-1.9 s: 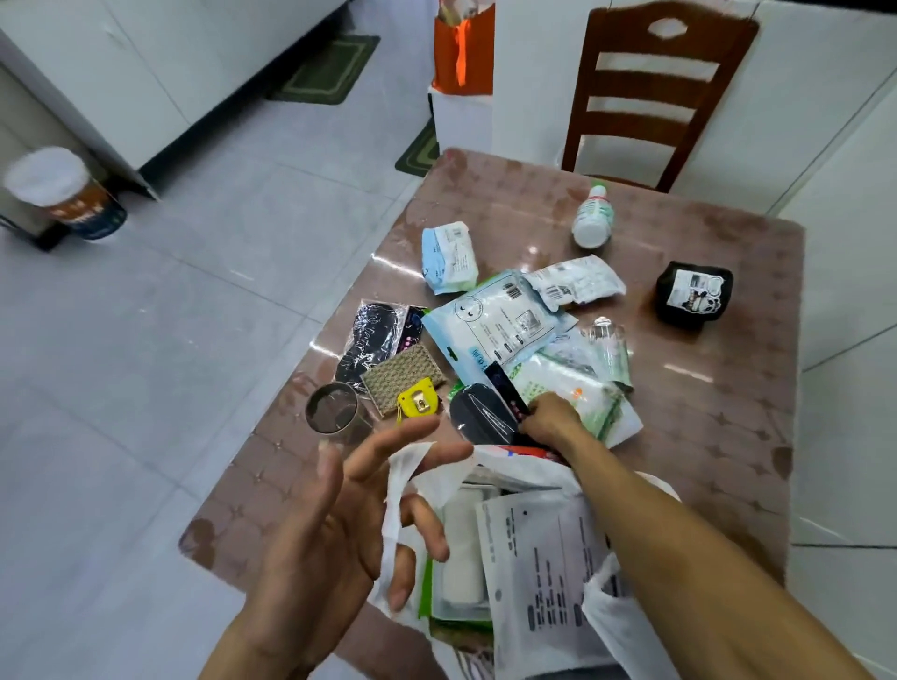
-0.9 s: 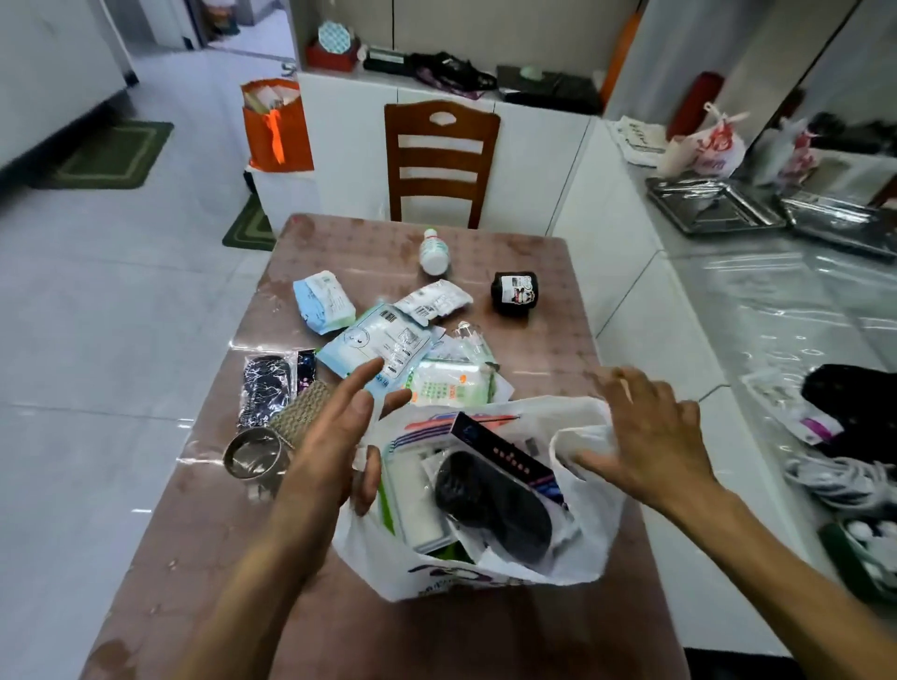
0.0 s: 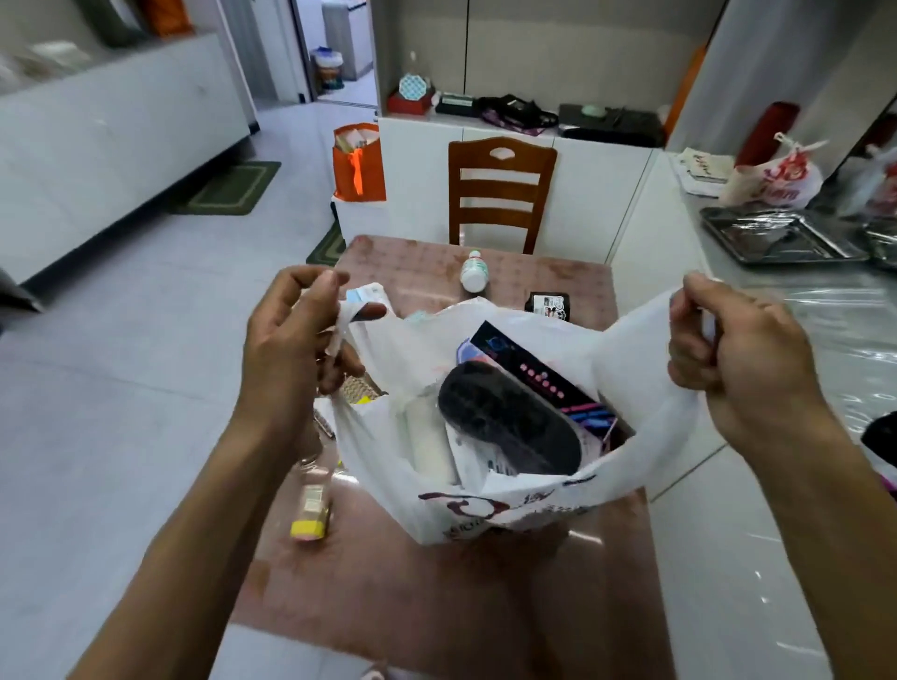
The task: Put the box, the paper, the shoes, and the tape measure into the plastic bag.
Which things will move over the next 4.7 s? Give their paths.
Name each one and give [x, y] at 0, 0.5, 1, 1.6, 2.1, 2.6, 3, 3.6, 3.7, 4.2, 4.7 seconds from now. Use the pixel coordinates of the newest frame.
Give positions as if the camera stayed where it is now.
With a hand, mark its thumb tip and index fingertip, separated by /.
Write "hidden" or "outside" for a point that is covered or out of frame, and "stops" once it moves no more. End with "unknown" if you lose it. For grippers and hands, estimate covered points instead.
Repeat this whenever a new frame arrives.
white plastic shopping bag: [505, 428] [540, 473] [546, 501] [546, 501] [546, 501] [546, 501] [541, 510] [521, 485] stops
metal cup: [308, 449] [308, 449] [308, 449] [289, 433] [323, 359] [479, 350] [587, 431] [589, 501] stops
small clear box with yellow lid: [311, 510] [311, 510] [304, 504] [299, 501] [314, 384] [567, 409] hidden hidden hidden hidden hidden
yellow tape measure: [360, 415] [360, 415] [360, 415] [360, 415] [360, 415] [360, 415] [360, 415] [360, 415] [360, 415] [366, 415] [450, 368]
left hand: [335, 288]/[350, 296] [465, 437]/[460, 429] [362, 460]/[364, 462] [289, 459]/[285, 470] [310, 388]/[313, 400] [450, 379]/[458, 397] [576, 442]/[568, 449] [480, 399]/[494, 397] [428, 393]/[439, 386] [373, 427]/[368, 398] [461, 379]/[449, 354]
right hand: [674, 286]/[669, 322] [640, 319]/[641, 349] [464, 364]/[470, 344] [290, 507]/[341, 495] [291, 400]/[336, 367] [598, 404]/[621, 378] [659, 354]/[650, 377] [523, 346]/[540, 312] [463, 353]/[473, 326] [388, 382]/[394, 368] [536, 407]/[540, 378]

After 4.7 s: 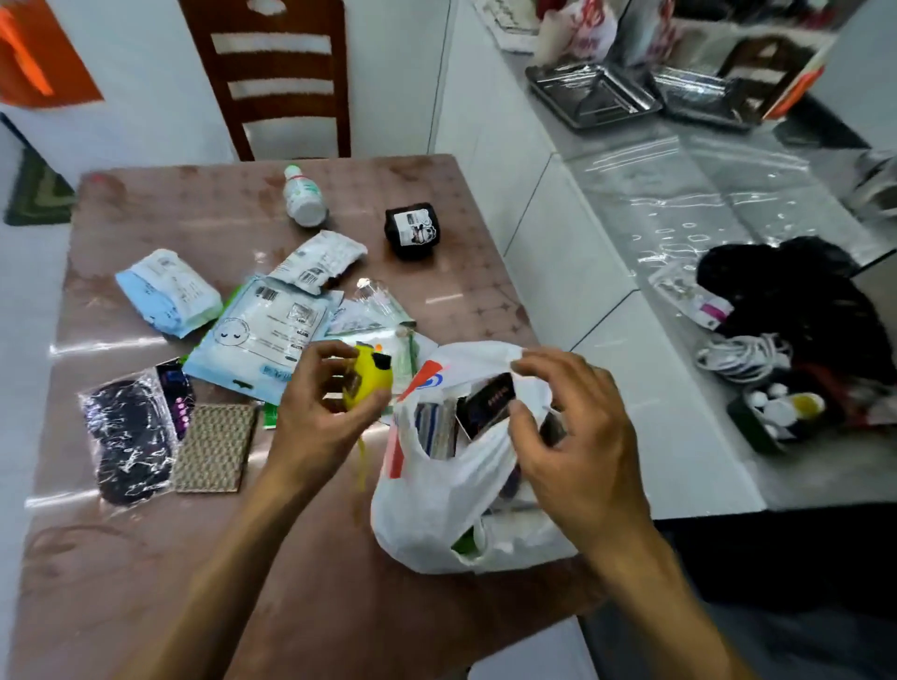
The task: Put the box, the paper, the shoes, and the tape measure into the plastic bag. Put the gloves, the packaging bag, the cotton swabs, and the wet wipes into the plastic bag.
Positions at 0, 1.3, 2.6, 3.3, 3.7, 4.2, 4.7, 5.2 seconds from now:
white plastic shopping bag: [462, 470] [489, 463] [491, 461] [491, 461] [491, 461] [491, 461] [491, 461] [486, 500]
packaged black eye mask: [136, 435] [136, 435] [136, 435] [126, 432] [127, 452] [343, 354] [457, 374] [524, 344]
woven-pattern brown pad: [214, 447] [214, 447] [214, 447] [214, 447] [162, 443] [416, 462] [474, 489] [536, 432]
yellow tape measure: [369, 377] [465, 436] [465, 423] stops
left hand: [393, 390]/[359, 359] [573, 513]/[536, 429] [330, 415]/[332, 398] [170, 470]/[116, 462] [187, 504]/[157, 449] [339, 452]/[339, 397] [472, 447]/[419, 389] [463, 530]/[487, 509]
right hand: [519, 405]/[514, 366] [524, 293]/[523, 299] [424, 348]/[421, 326] [226, 467]/[258, 453] [161, 455]/[174, 456] [433, 435]/[428, 421] [495, 463]/[498, 430] [553, 434]/[556, 394]

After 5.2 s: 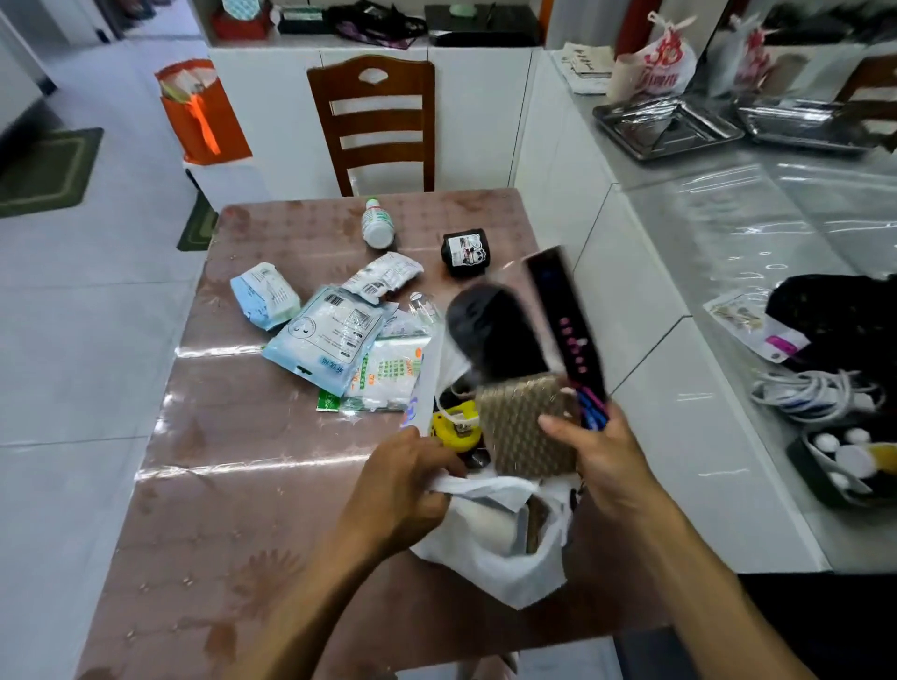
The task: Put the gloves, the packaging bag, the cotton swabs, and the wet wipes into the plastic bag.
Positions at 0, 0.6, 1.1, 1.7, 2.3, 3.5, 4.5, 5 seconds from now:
white plastic shopping bag: [491, 498] [486, 465] [493, 461] stops
packaged black eye mask: [521, 344] [473, 452] [473, 452] [473, 452] [473, 452] hidden hidden hidden
woven-pattern brown pad: [526, 426] [520, 491] [520, 491] [520, 491] [520, 491] hidden hidden hidden
blue pack of disposable gloves: [327, 336] [327, 336] [327, 336] [332, 321] [575, 254] [498, 510] stops
green and white pack of disposable gloves: [381, 374] [381, 374] [381, 374] [381, 374] [381, 374] [394, 371] [401, 288] [470, 434]
white packet with dark green floral mat: [396, 322] [396, 322] [396, 322] [396, 322] [396, 322] [396, 322] [432, 163] [544, 351]
left hand: [434, 493]/[459, 480] [396, 461]/[404, 483] [333, 403]/[334, 391] [315, 323]/[318, 318] [436, 381]/[431, 363] [387, 376]/[403, 328] [420, 275]/[410, 259] [474, 419]/[460, 387]
right hand: [535, 426]/[544, 390] [524, 418]/[554, 358] [382, 336]/[377, 329] [357, 343]/[345, 323] [553, 301]/[561, 290] [491, 322]/[479, 307] [475, 277]/[491, 237] [553, 347]/[554, 322]

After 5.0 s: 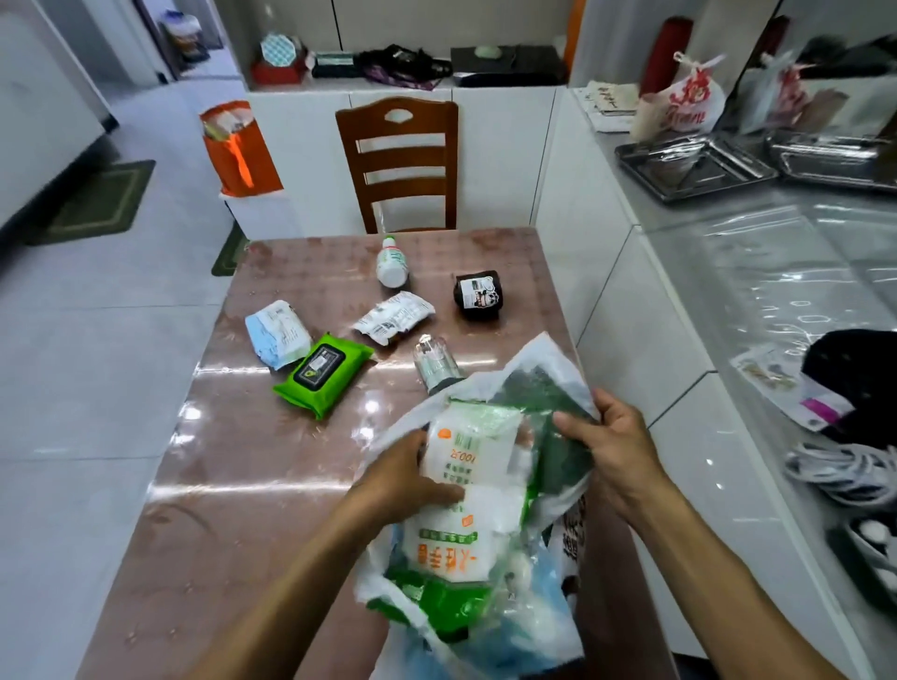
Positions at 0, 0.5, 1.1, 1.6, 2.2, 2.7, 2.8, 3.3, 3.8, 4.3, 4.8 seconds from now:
white plastic shopping bag: [469, 526] [459, 571] [442, 526] [339, 490] [268, 455] [309, 374] [324, 377] [290, 402] [165, 414] [262, 379] [244, 361]
green and white pack of disposable gloves: [462, 505] [318, 487] stops
white packet with dark green floral mat: [540, 428] [488, 413] [446, 478] [446, 478] [401, 492] [401, 479] stops
cotton swab container: [436, 363] [436, 363] [436, 363] [436, 363] [436, 363] [429, 356] [432, 358] [394, 284] [298, 410] stops
left hand: [464, 494]/[453, 455] [377, 488]/[387, 455] [379, 487]/[369, 496] [265, 351]/[278, 372] [250, 428]/[253, 418] [264, 363]/[274, 364] [257, 369]/[268, 368] [232, 371]/[240, 361] [183, 365]/[200, 353] [216, 377]/[215, 358] [221, 384]/[222, 368]
right hand: [552, 420]/[555, 391] [531, 404]/[527, 365] [557, 368]/[575, 333] [549, 305]/[565, 356] [368, 448]/[374, 432] [419, 381]/[440, 364] [418, 389]/[442, 372] [388, 303]/[396, 312] [295, 395]/[302, 371] [315, 351]/[310, 339] [333, 386]/[317, 361]

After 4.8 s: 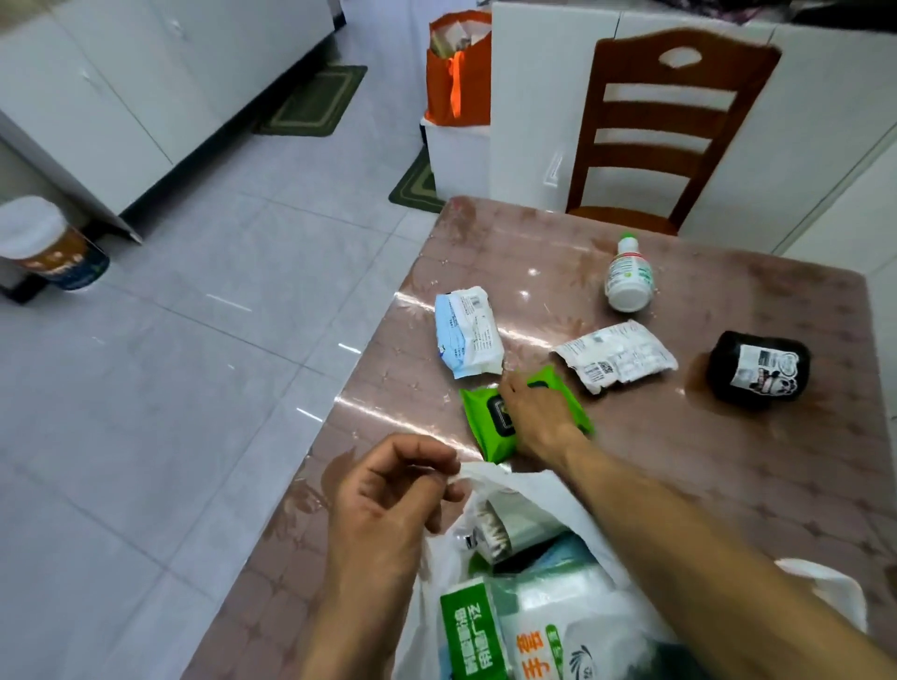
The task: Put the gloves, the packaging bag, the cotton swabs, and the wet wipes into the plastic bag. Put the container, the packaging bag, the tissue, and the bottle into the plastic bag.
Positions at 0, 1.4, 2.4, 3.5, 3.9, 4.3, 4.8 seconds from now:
white plastic shopping bag: [547, 589] outside outside outside outside outside outside
green wet wipes pack: [521, 414] [672, 674] stops
left hand: [436, 476]/[449, 465] [425, 602]/[443, 627] [412, 574]/[460, 613] [475, 574]/[509, 555] [443, 526]/[454, 553] [455, 528]/[454, 564] [505, 542]/[501, 483]
right hand: [517, 426]/[504, 384] [775, 653]/outside outside [887, 647]/outside outside outside outside

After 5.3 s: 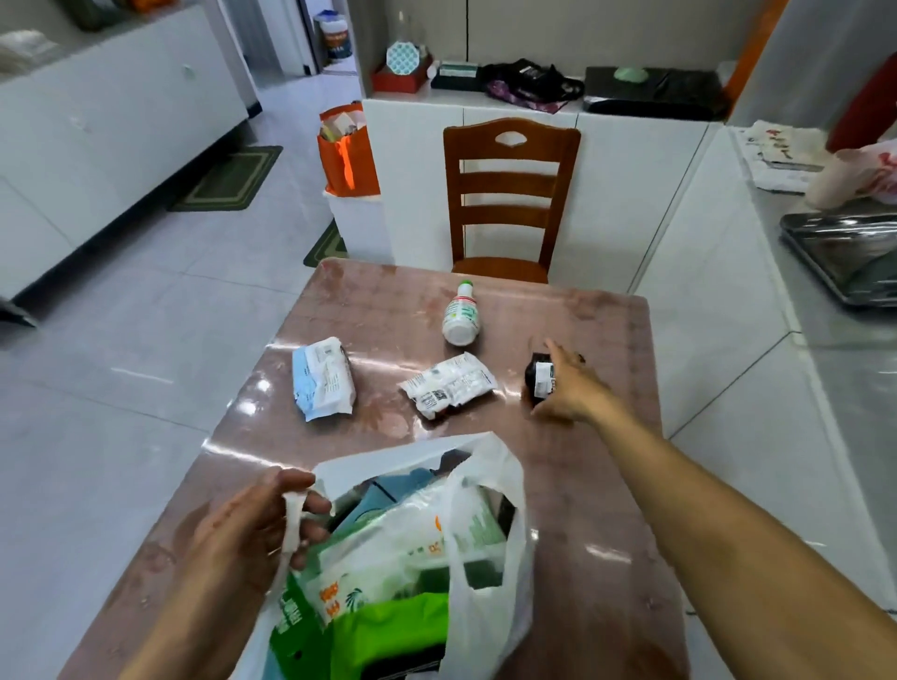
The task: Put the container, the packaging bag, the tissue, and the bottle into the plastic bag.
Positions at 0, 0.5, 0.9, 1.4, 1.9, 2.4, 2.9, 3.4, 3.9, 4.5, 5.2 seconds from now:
white plastic shopping bag: [406, 568] [410, 571] [364, 613] [311, 602] [356, 570] [380, 550] [359, 587] [328, 595] [425, 560] stops
black container with white label: [544, 379] [547, 437] [474, 397] [286, 536] [304, 533] stops
white printed snack packet: [447, 384] [447, 384] [447, 384] [447, 384] [429, 384] [460, 384] [398, 382] [388, 527] [328, 510] stops
left hand: [284, 473]/[322, 479] [268, 461]/[304, 461] [149, 445]/[190, 444] [126, 454]/[153, 440] [222, 426]/[255, 433] [272, 430]/[310, 434] [219, 432]/[271, 424] [121, 471]/[199, 459] [297, 483]/[285, 436] [309, 498]/[300, 440] [306, 494]/[297, 439]
right hand: [538, 410]/[549, 337] [518, 444]/[536, 430] [434, 448]/[484, 366] [285, 587]/[234, 495] [407, 389]/[416, 348] [426, 388]/[433, 375] [366, 400]/[364, 354] [307, 578]/[326, 489] [286, 377]/[290, 359] [323, 402]/[333, 407] [321, 364]/[315, 368]

